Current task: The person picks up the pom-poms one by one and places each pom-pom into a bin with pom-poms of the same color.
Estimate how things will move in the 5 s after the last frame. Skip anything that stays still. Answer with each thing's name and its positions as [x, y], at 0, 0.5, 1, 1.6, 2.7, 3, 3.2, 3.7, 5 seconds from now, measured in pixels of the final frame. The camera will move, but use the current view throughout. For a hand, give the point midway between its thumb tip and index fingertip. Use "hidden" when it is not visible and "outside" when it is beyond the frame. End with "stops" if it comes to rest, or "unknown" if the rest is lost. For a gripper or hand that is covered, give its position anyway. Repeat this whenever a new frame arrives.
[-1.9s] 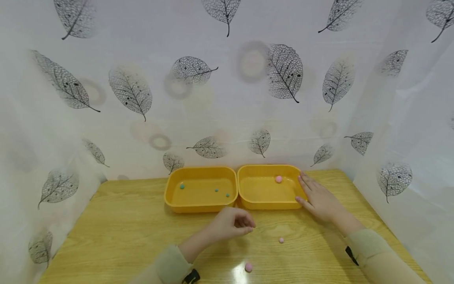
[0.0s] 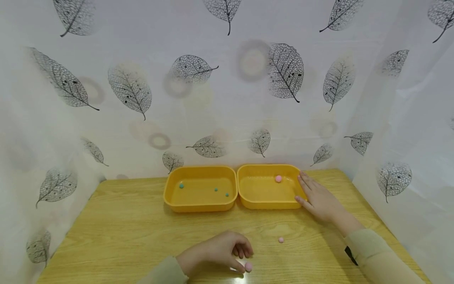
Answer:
large pink pom-pom: [248, 267] [248, 267] [249, 267] [250, 266] [252, 260] [250, 254] [250, 249] [250, 232] [251, 194]
left hand: [249, 266] [248, 269] [249, 268] [251, 268] [252, 264] [251, 258] [250, 252] [250, 235] [251, 196]

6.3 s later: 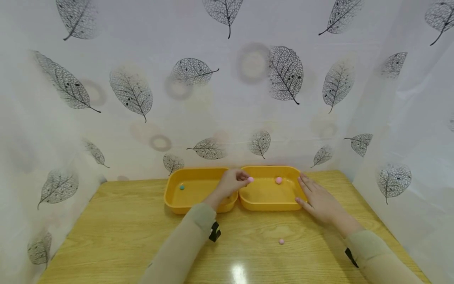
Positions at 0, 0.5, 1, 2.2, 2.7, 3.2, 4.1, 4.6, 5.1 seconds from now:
large pink pom-pom: [250, 180] [251, 179] [259, 187] stops
left hand: [251, 181] [251, 180] [249, 180] [251, 180] [259, 183] [267, 189] [275, 204] [276, 211] [278, 219]

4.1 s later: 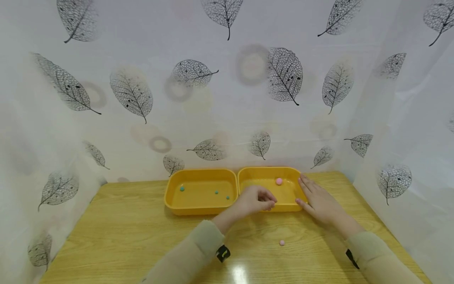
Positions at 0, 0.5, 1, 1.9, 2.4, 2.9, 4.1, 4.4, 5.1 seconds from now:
left hand: [275, 205] [276, 212] [278, 220] [279, 229] [280, 232] [281, 237] [284, 243] stops

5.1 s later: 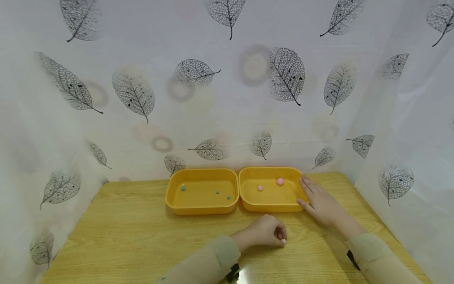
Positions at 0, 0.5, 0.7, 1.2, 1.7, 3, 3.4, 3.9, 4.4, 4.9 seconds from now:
small pink pom-pom: [284, 241] [284, 240] [284, 240] [285, 239] [286, 237] [286, 213] [281, 201] [271, 195] [264, 193] [262, 190]
left hand: [284, 244] [285, 243] [285, 243] [285, 242] [286, 240] [288, 215] [283, 204] [273, 197] [266, 195] [264, 191]

